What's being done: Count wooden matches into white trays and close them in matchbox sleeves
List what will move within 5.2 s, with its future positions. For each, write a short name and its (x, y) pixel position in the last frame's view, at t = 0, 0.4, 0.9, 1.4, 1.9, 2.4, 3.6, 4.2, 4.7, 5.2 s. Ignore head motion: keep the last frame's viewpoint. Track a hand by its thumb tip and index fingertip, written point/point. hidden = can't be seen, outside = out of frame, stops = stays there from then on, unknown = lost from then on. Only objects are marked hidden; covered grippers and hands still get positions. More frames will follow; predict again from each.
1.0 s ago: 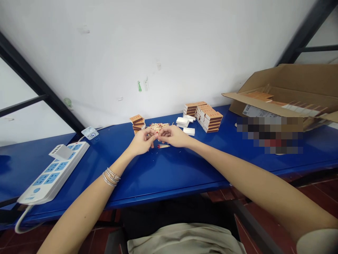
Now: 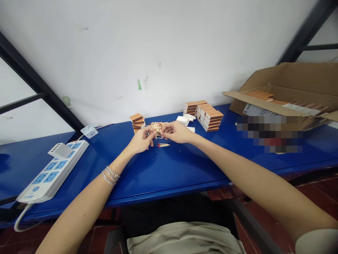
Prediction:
red-tipped wooden match: (161, 133) (161, 135) (162, 145) (161, 147) (161, 147) (161, 147) hidden hidden hidden hidden
red-tipped wooden match: hidden hidden hidden hidden hidden hidden hidden (159, 133) (162, 144) (163, 146)
left hand: (157, 133)/(156, 135) (157, 133)/(155, 135) (157, 133)/(155, 134) (156, 135)/(154, 134) (154, 139)/(156, 137) (155, 137)/(156, 138) (154, 148)/(155, 151) (160, 136)/(159, 139) (149, 140)/(153, 137) (150, 138)/(152, 139)
right hand: (164, 136)/(163, 136) (164, 138)/(162, 138) (163, 142)/(161, 142) (163, 136)/(163, 137) (167, 144)/(165, 144) (163, 138)/(162, 138) (166, 142)/(166, 142) (160, 133)/(159, 136) (166, 143)/(163, 142) (165, 144)/(162, 147)

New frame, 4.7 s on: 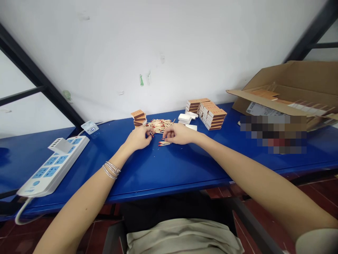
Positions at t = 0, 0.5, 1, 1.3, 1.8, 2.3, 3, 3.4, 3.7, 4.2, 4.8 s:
red-tipped wooden match: hidden hidden hidden (158, 136) (162, 137) (160, 132) (162, 142) hidden hidden hidden hidden
left hand: (150, 137)/(154, 135) (151, 135)/(153, 136) (148, 136)/(151, 134) (152, 137)/(154, 134) (158, 137)/(159, 137) (161, 131)/(160, 134) (151, 133)/(150, 135) (148, 134)/(148, 136) (148, 130)/(147, 132) (153, 135)/(153, 135) (151, 134)/(151, 137)
right hand: (168, 140)/(164, 139) (167, 141)/(163, 144) (167, 139)/(163, 140) (165, 137)/(161, 135) (168, 141)/(166, 143) (163, 135)/(161, 134) (166, 142)/(163, 143) (165, 140)/(162, 141) (162, 135)/(161, 137) (161, 132)/(162, 133) (163, 139)/(162, 140)

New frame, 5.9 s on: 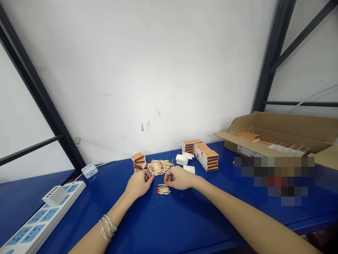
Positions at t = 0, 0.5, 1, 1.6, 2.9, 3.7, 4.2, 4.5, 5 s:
red-tipped wooden match: hidden hidden hidden hidden hidden hidden hidden (159, 173) (165, 184)
left hand: (152, 177)/(150, 180) (147, 179)/(147, 182) (152, 174)/(151, 176) (158, 175)/(156, 178) (148, 179)/(147, 181) (148, 178)/(148, 180) (152, 178)/(151, 179) (161, 176)/(159, 177) (156, 177)/(156, 175)
right hand: (170, 185)/(166, 187) (169, 185)/(165, 186) (166, 178)/(164, 178) (161, 176)/(161, 176) (167, 183)/(166, 184) (168, 181)/(166, 185) (166, 181)/(165, 182) (161, 175)/(160, 174) (168, 184)/(166, 185)

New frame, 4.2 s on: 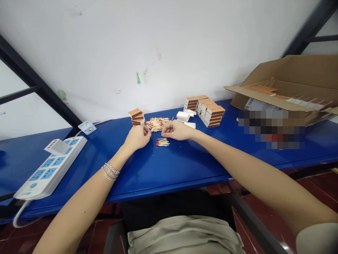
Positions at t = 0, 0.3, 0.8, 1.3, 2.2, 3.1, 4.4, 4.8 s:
red-tipped wooden match: hidden (157, 128) (162, 138) (161, 137) hidden hidden hidden hidden
left hand: (149, 133)/(149, 135) (158, 131)/(157, 132) (153, 132)/(154, 131) (153, 132)/(154, 132) (169, 150)/(167, 142) (155, 133)/(156, 133) (155, 132)/(155, 133) (157, 129)/(156, 130)
right hand: (163, 136)/(162, 137) (158, 129)/(158, 130) (165, 138)/(163, 139) (161, 128)/(160, 128) (162, 129)/(161, 129) (161, 136)/(160, 134) (162, 130)/(160, 132) (158, 129)/(159, 128)

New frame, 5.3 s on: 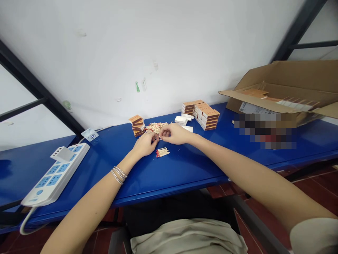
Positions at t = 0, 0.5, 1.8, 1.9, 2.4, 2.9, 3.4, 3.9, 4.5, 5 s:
red-tipped wooden match: (160, 138) (161, 145) hidden hidden hidden hidden hidden hidden hidden hidden
red-tipped wooden match: hidden hidden hidden hidden (159, 133) (158, 146) (158, 149) hidden hidden hidden
left hand: (158, 140)/(158, 141) (158, 134)/(157, 136) (152, 135)/(152, 136) (153, 134)/(153, 136) (159, 134)/(157, 136) (155, 133)/(153, 132) (159, 134)/(156, 133) (157, 136)/(157, 138) (152, 133)/(151, 134) (160, 144)/(161, 146)
right hand: (163, 139)/(161, 139) (161, 135)/(158, 136) (164, 139)/(161, 136) (163, 139)/(161, 136) (160, 134)/(160, 135) (163, 145)/(160, 146) (163, 136)/(163, 137) (167, 140)/(165, 140) (167, 134)/(165, 133) (171, 134)/(168, 135)

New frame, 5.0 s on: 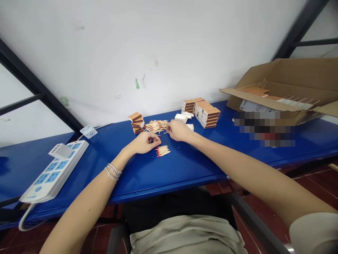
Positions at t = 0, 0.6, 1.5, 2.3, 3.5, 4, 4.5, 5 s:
red-tipped wooden match: hidden hidden hidden hidden hidden (156, 131) (160, 127) (158, 145)
left hand: (160, 142)/(160, 143) (153, 134)/(155, 134) (154, 138)/(152, 136) (159, 139)/(160, 138) (155, 133)/(157, 133) (153, 128)/(152, 129) (156, 133)/(156, 132) (152, 134)/(152, 135)
right hand: (170, 131)/(168, 133) (163, 137)/(156, 138) (163, 143)/(160, 145) (163, 130)/(161, 130) (163, 142)/(161, 141) (157, 134)/(155, 134) (161, 127)/(162, 128) (164, 143)/(160, 144)

